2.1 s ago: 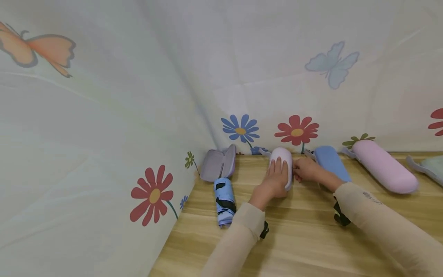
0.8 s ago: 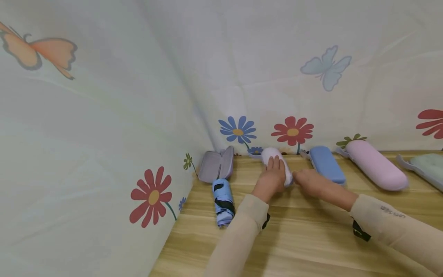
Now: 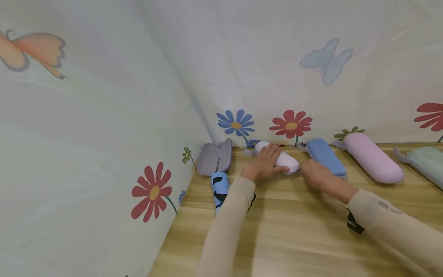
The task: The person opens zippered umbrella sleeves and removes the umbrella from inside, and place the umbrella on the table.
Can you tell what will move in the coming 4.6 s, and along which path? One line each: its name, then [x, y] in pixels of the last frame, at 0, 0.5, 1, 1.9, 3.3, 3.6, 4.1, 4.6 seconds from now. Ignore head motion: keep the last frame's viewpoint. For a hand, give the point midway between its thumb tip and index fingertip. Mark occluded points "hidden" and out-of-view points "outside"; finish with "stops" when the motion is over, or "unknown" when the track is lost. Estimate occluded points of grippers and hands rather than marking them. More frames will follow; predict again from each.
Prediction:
left hand: [280, 156] [280, 154] [276, 152] [265, 156] [282, 161] [287, 166] [286, 165] [276, 155]
right hand: [297, 171] [296, 170] [292, 171] [281, 173] [292, 160] [293, 163] [289, 166] [282, 162]

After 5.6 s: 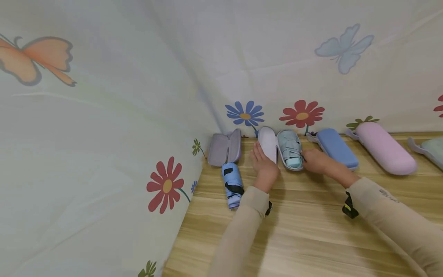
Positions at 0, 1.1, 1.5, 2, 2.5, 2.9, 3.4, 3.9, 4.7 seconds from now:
mint green folded umbrella: [290, 149] [289, 149] [289, 147] [289, 147] [290, 147] [289, 147] [289, 147] [290, 148] [319, 179]
left hand: [264, 155] [277, 160] stops

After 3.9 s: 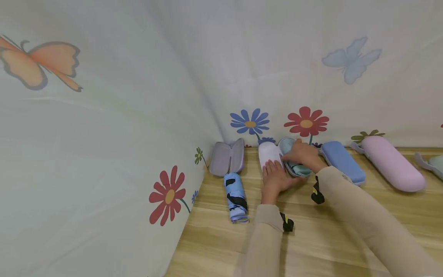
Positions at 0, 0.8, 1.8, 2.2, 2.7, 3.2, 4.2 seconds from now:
mint green folded umbrella: [294, 158] [325, 190] [312, 202] [304, 201] stops
right hand: [285, 149] [309, 180] [299, 190] [291, 191] [295, 184] [347, 161] [394, 169]

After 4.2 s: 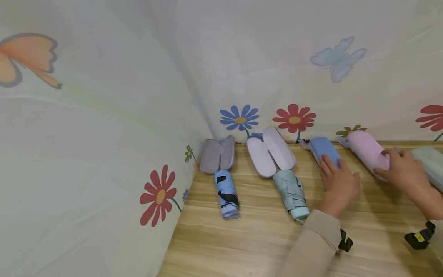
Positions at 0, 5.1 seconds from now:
blue zippered umbrella case: [330, 158] [332, 173]
left hand: [339, 165] [322, 173]
right hand: [374, 162] [360, 177]

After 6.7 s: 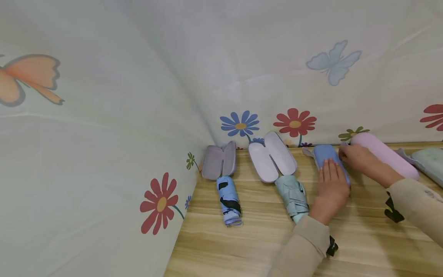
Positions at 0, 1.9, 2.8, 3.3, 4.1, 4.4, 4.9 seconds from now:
left hand: [336, 173] [330, 167] [335, 170] [336, 166] [338, 166] [334, 166] [327, 165]
right hand: [333, 156] [342, 181] [358, 182] [360, 184] [335, 178] [329, 178] [325, 176]

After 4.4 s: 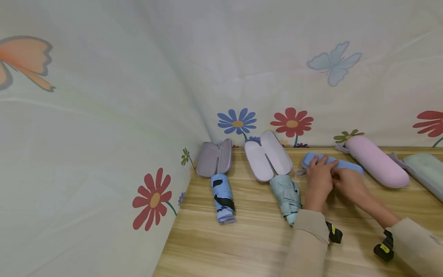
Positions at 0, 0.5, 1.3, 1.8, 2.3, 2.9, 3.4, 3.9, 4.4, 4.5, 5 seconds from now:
blue zippered umbrella case: [333, 167] [333, 168] [332, 169] [334, 173] [338, 175] [332, 164] [326, 164] [323, 163] [320, 162] [318, 162] [309, 162]
purple folded umbrella: hidden hidden hidden hidden hidden hidden [337, 164] [335, 161] [332, 158] [329, 157] [320, 158]
left hand: [329, 167] [322, 165] [318, 164] [334, 169] [351, 186] [340, 169] [320, 164] [322, 177] [322, 170] [321, 169] [310, 169]
right hand: [324, 178] [320, 177] [312, 174] [346, 168] [355, 181] [344, 174] [346, 169] [344, 164] [329, 156] [326, 157] [314, 159]

